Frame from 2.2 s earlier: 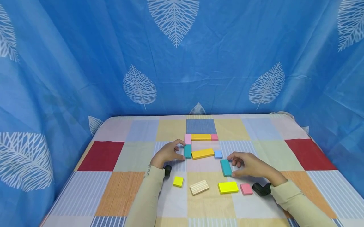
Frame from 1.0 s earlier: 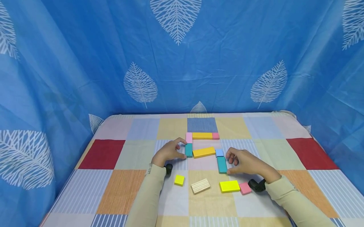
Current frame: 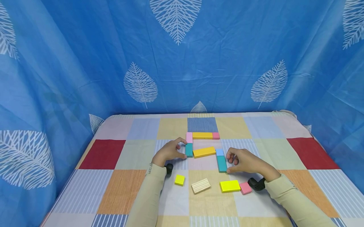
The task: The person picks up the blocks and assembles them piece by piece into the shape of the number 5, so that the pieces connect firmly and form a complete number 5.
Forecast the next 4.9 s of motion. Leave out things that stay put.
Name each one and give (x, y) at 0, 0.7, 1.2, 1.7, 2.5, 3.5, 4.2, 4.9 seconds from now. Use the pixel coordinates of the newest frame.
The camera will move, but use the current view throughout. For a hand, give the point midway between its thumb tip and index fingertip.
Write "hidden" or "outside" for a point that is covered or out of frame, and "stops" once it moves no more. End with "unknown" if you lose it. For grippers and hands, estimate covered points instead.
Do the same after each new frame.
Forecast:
long yellow block: (230, 186) (230, 186) (230, 186) (230, 186) (229, 185) (224, 182) (220, 179) (218, 177)

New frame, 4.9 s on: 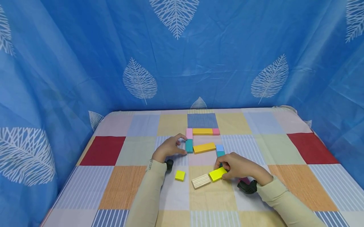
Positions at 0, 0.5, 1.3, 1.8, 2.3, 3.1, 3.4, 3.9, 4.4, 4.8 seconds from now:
left hand: (188, 147) (188, 147) (188, 147) (188, 147) (188, 147) (188, 147) (188, 147) (188, 148) (187, 151) (186, 164)
right hand: (220, 177) (220, 175) (208, 179) (206, 181) (205, 180) (206, 179) (206, 179) (217, 165) (237, 163) (245, 174)

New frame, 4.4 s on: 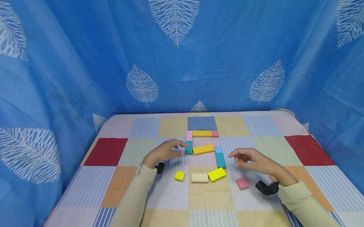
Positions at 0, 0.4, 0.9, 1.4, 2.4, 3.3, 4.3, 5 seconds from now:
small pink square block: (242, 183) (242, 183) (242, 183) (242, 183) (242, 183) (237, 177) (206, 163) (193, 162)
left hand: (187, 152) (185, 165) (179, 178) (180, 178) (184, 179) stops
right hand: (234, 163) (242, 174) (245, 184) (246, 183) (246, 184) (241, 178) (210, 165) (197, 163)

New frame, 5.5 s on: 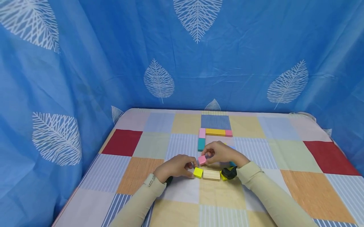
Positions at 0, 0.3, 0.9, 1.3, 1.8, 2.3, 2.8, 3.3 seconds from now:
left hand: (196, 175) (196, 175) (196, 175) (197, 175) (197, 176) (197, 176) (195, 166) (204, 161)
right hand: (206, 162) (205, 162) (210, 160) (217, 163) (232, 167) (238, 171) stops

